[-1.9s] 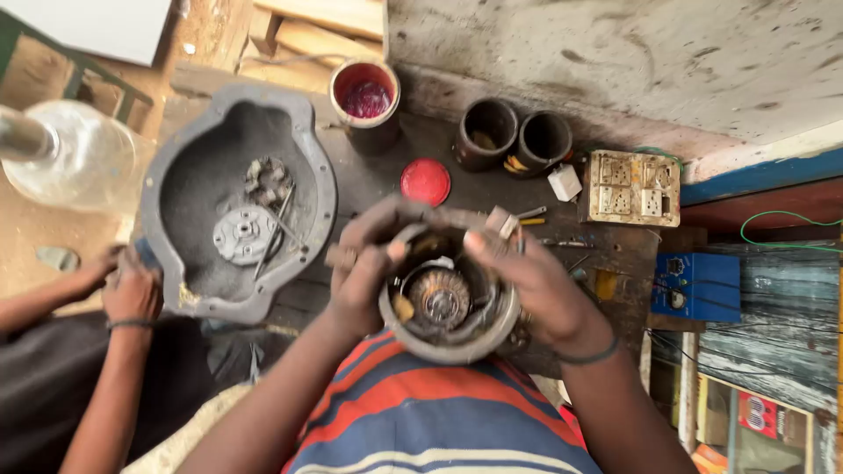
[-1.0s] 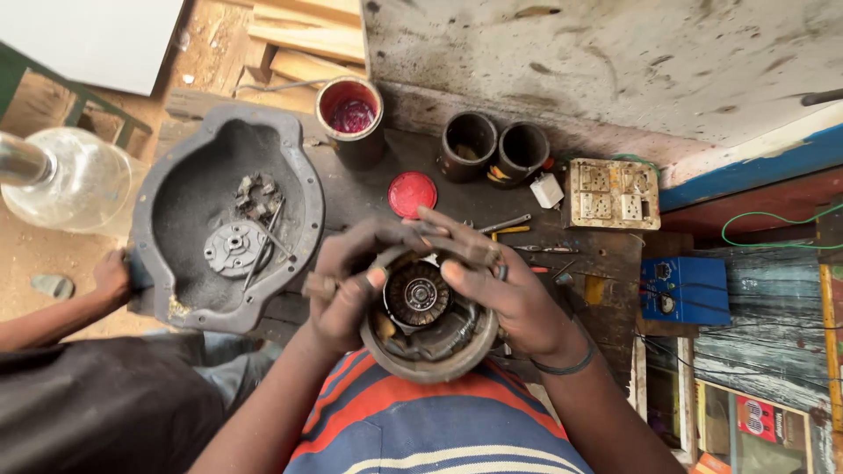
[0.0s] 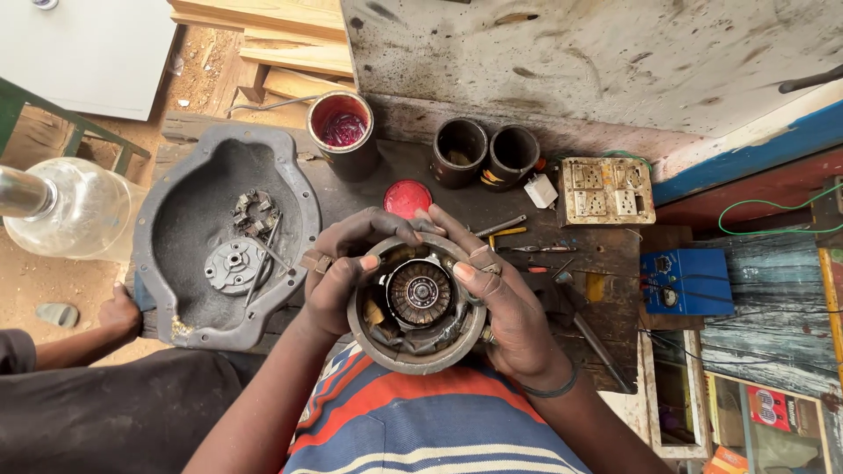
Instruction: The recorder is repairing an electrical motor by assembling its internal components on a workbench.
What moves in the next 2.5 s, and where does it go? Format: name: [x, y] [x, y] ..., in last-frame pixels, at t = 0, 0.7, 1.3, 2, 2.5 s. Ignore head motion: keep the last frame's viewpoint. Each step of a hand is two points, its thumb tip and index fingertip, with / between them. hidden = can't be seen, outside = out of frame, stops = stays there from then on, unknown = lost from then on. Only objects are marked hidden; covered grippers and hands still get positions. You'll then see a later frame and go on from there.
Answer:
cylindrical starter motor assembly: [418, 303] [415, 319] [409, 318] [421, 322] [421, 322]
left hand: [365, 266]/[410, 241] [366, 261]/[431, 259] [361, 257]/[431, 254] [415, 259]/[435, 250] [397, 264]/[430, 253]
right hand: [463, 264]/[430, 215] [474, 297]/[447, 229] [475, 295]/[452, 247] [460, 281]/[428, 248] [455, 289]/[422, 247]

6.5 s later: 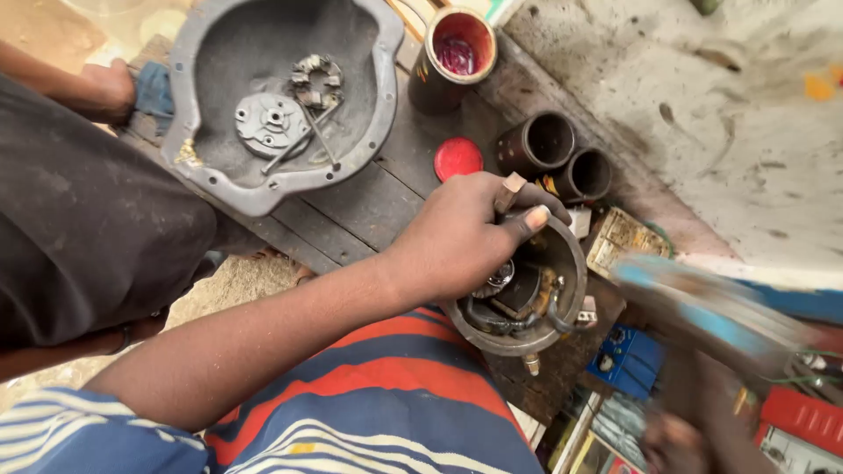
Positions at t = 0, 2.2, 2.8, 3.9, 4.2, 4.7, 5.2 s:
cylindrical starter motor assembly: [516, 286] [481, 287] [483, 273] [498, 272] stops
metal hammer: [698, 345] [649, 401] [526, 332] [543, 384] stops
left hand: [540, 222]/[554, 214] [507, 233]/[516, 230] [508, 205]/[505, 220] [513, 209]/[519, 219] [517, 209]/[519, 221] [506, 212]/[513, 210] [476, 206]/[510, 210]
right hand: [689, 405]/[694, 349] [635, 455]/[663, 410] [500, 354]/[521, 354] [485, 361]/[486, 340] [481, 362]/[472, 338] [548, 360]/[570, 340] [602, 343]/[587, 296]

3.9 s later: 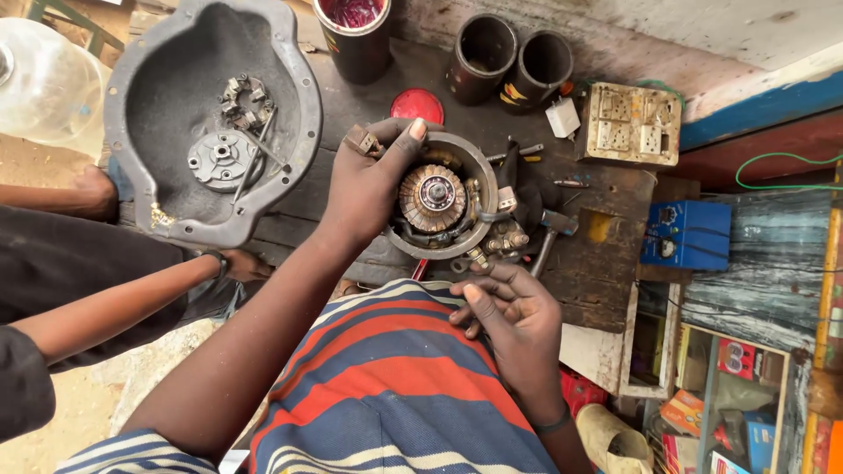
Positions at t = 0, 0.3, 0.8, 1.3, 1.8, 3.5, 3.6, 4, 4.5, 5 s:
cylindrical starter motor assembly: [441, 198] [443, 198] [438, 196] [430, 201] [424, 195] [411, 189] [443, 178] [427, 203] [420, 219] [413, 205]
left hand: [420, 130]/[440, 138] [424, 128]/[442, 140] [415, 137]/[433, 131] [372, 144]/[423, 133] [341, 166]/[387, 135] [383, 171]/[417, 141] [384, 154]/[435, 143] [384, 154]/[425, 150] [422, 236]/[378, 145] [452, 271]/[421, 171]
right hand: [476, 288]/[474, 268] [472, 290]/[460, 272] [525, 259]/[540, 230] [550, 218]/[534, 179] [449, 147]/[408, 141] unknown

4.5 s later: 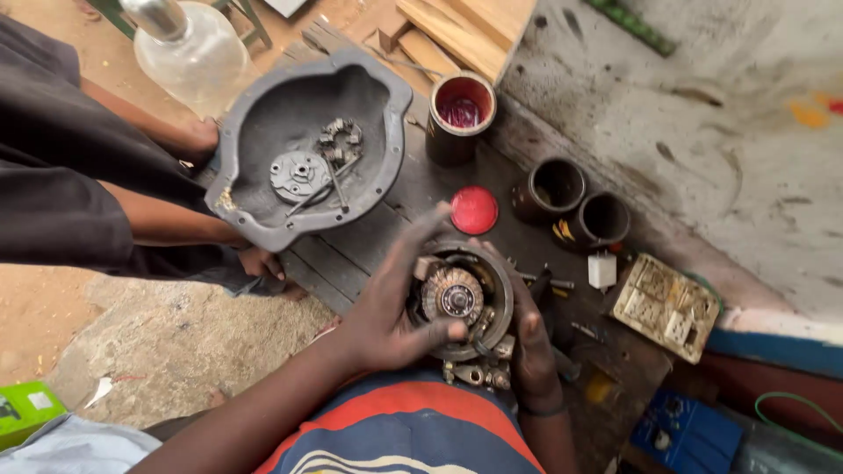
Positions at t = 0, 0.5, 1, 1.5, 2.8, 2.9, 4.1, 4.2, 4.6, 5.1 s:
cylindrical starter motor assembly: [461, 300] [460, 286] [461, 285] [461, 300] [478, 301] [476, 296] [477, 301] [477, 303] [479, 295] [479, 286]
left hand: [462, 320]/[459, 227] [468, 360]/[485, 266] [450, 369]/[474, 251] [401, 356]/[517, 252] [438, 368]/[510, 272] [456, 365]/[476, 241] [466, 333]/[468, 259] [464, 340]/[468, 263] [475, 354]/[471, 252] [473, 351]/[462, 242]
right hand: [538, 311]/[498, 253] [460, 380]/[516, 273] [452, 370]/[517, 269] [430, 383]/[522, 308] [514, 383]/[514, 349] [510, 376]/[511, 346] unknown

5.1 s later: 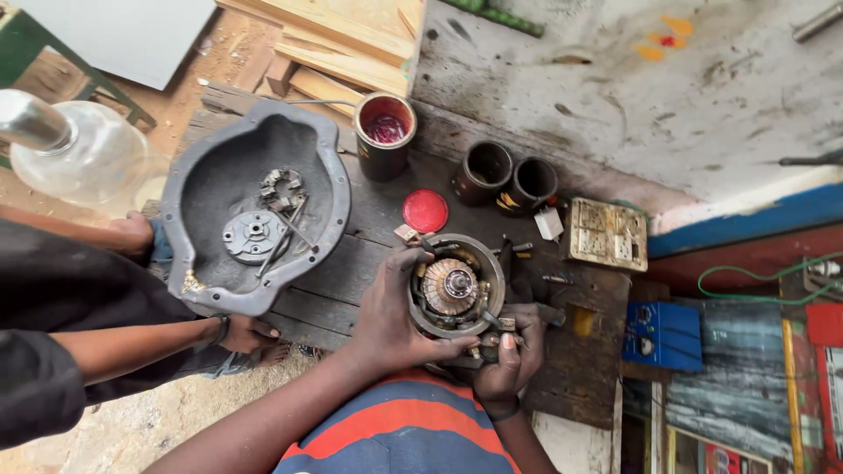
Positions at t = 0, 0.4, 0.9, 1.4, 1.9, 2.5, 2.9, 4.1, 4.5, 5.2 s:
cylindrical starter motor assembly: [453, 286] [449, 289] [447, 284] [435, 293] [434, 280] [438, 280] [439, 289] [465, 277] [452, 266] [450, 266]
left hand: [471, 343]/[423, 255] [461, 348]/[418, 243] [455, 345]/[395, 248] [376, 273]/[414, 226] [419, 226]/[428, 215] [434, 217]/[449, 227] [408, 230]/[429, 242] [452, 202]/[470, 219] [388, 227]/[416, 233] [415, 241]/[428, 219]
right hand: [504, 338]/[498, 323] [504, 334]/[495, 324] [504, 330]/[495, 311] [542, 350]/[497, 295] [494, 330]/[479, 259] [470, 307]/[470, 261] [490, 288]/[467, 258] [523, 288]/[495, 287] [522, 236]/[504, 251] [508, 285]/[498, 249]

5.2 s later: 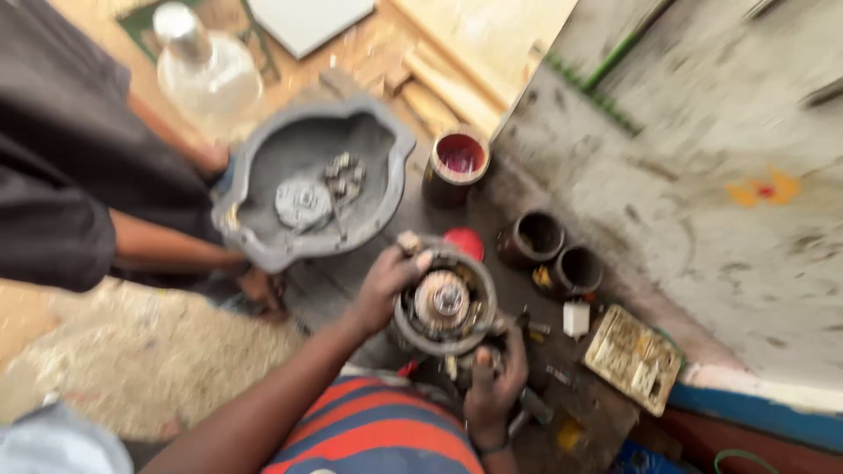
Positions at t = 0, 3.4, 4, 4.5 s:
ring-shaped brush holder plate: [344, 175] [304, 344] [332, 353] [292, 348]
left hand: [424, 261]/[447, 250] [302, 302]/[330, 333] [310, 318]/[354, 344] [300, 291]/[340, 332]
right hand: [487, 350]/[497, 315] [377, 352]/[400, 294] [370, 346]/[398, 312] [346, 366]/[379, 309]

